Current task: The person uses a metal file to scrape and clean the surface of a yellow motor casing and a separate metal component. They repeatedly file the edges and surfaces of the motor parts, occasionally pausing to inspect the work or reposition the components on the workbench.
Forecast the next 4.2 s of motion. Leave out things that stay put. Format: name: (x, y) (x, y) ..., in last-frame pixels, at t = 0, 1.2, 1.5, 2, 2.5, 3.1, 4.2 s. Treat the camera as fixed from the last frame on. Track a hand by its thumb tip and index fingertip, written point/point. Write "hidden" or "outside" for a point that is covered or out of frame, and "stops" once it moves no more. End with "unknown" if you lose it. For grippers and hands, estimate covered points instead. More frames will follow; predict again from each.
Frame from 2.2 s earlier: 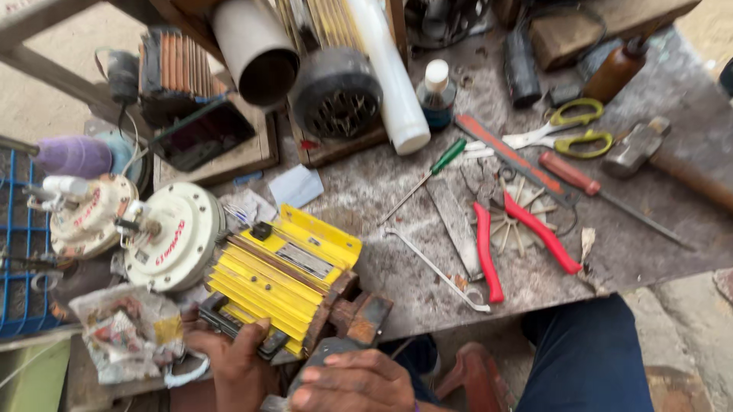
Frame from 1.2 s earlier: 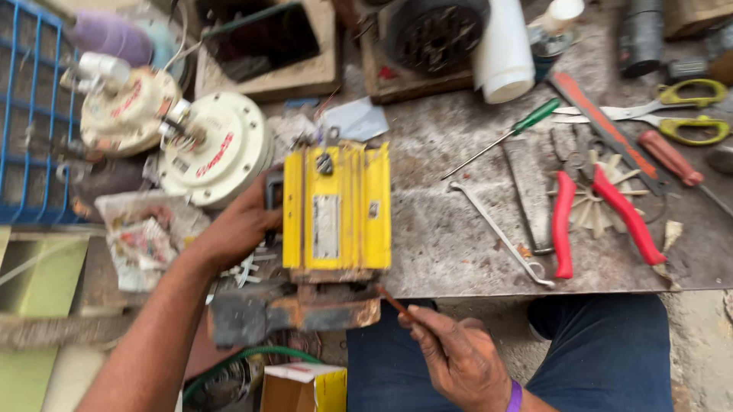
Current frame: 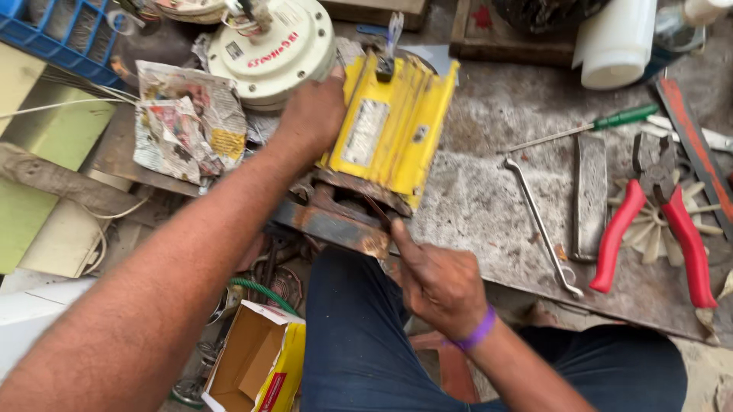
yellow motor with rusty pump head: (372, 149) (370, 123) (370, 127) (366, 123) (372, 124) (383, 133) (388, 119)
thin rusty metal file: (387, 222) (405, 205) (406, 231) (396, 206) (378, 192) (378, 201) (367, 205)
left hand: (334, 72)/(324, 83) (335, 54)/(334, 78) (338, 55)/(334, 81) (334, 60)/(333, 82) (334, 54)/(333, 81) (341, 68)/(335, 76) (336, 37)/(332, 72)
right hand: (403, 259)/(394, 220) (418, 252)/(418, 219) (421, 259)/(415, 225) (412, 256)/(403, 213) (411, 250)/(394, 204) (410, 248)/(386, 209) (397, 253)/(375, 209)

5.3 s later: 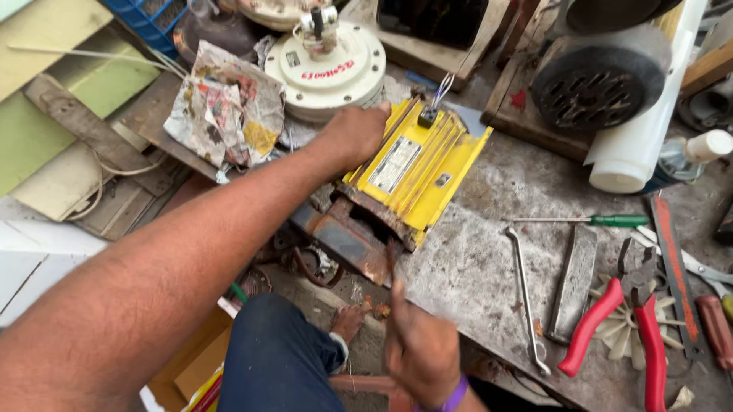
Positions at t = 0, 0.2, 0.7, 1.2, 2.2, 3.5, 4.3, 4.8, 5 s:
yellow motor with rusty pump head: (401, 183) (397, 181) (392, 181) (387, 187) (375, 173) (394, 175) (407, 166) stops
thin rusty metal file: (394, 272) (400, 249) (401, 248) (404, 255) (399, 263) (401, 244) (400, 245) (400, 245) (397, 236)
left hand: (389, 110)/(376, 122) (386, 105)/(373, 124) (384, 104)/(371, 127) (384, 118)/(372, 121) (380, 107)/(360, 124) (385, 101)/(372, 118) stops
right hand: (400, 305)/(402, 271) (403, 289)/(406, 254) (401, 285)/(408, 250) (401, 297)/(415, 257) (387, 302)/(414, 271) (403, 286)/(412, 253) (402, 284)/(404, 256) stops

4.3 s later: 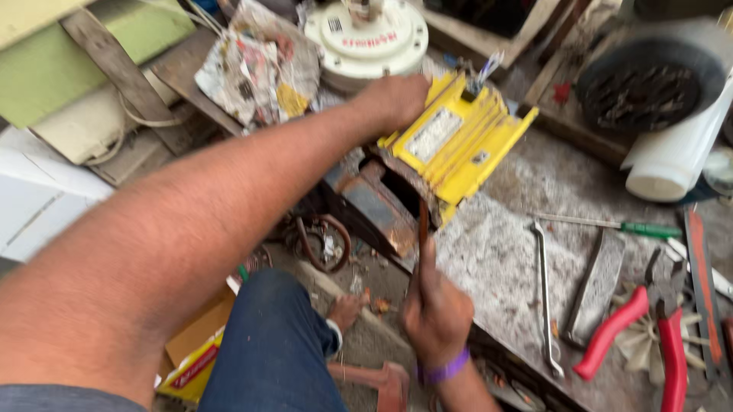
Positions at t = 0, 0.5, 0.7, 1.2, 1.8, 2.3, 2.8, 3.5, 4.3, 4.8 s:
yellow motor with rusty pump head: (435, 158) (437, 158) (433, 155) (435, 161) (434, 166) (432, 157) (435, 158) (433, 152) (430, 140) (428, 146)
thin rusty metal file: (424, 229) (424, 230) (422, 220) (423, 231) (401, 207) (388, 196) (410, 222) (391, 187) (372, 167) (372, 187)
left hand: (423, 96)/(414, 103) (426, 88)/(413, 99) (424, 86)/(412, 103) (429, 98)/(415, 102) (423, 111)/(415, 109) (407, 99)/(405, 101) (411, 76)/(405, 96) (410, 94)/(404, 111) (416, 100)/(414, 96) (398, 88)/(403, 91)
right hand: (419, 272)/(429, 239) (416, 271)/(429, 239) (419, 268)/(431, 236) (422, 276)/(429, 236) (406, 273)/(409, 221) (405, 251)/(394, 198) (416, 261)/(409, 217) (403, 250)/(395, 203) (394, 231)/(376, 180) (386, 233)/(371, 183)

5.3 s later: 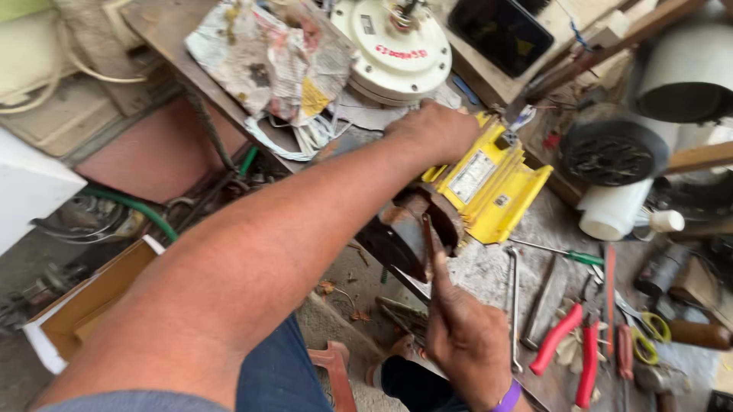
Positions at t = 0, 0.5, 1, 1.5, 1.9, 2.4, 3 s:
yellow motor with rusty pump head: (466, 192) (467, 196) (461, 196) (449, 200) (442, 195) (435, 205) (434, 215)
thin rusty metal file: (431, 244) (438, 240) (439, 241) (438, 258) (426, 290) (433, 296) (425, 295)
left hand: (468, 125)/(452, 120) (463, 135)/(458, 129) (463, 141)/(445, 142) (454, 140)/(439, 137) (463, 122)/(435, 123) (453, 135)/(430, 132) (445, 149)/(430, 139)
right hand: (441, 283)/(436, 234) (440, 300)/(442, 255) (437, 300)/(448, 257) (431, 310)/(449, 277) (420, 314)/(444, 286) (420, 318)/(446, 291) (415, 326)/(438, 287)

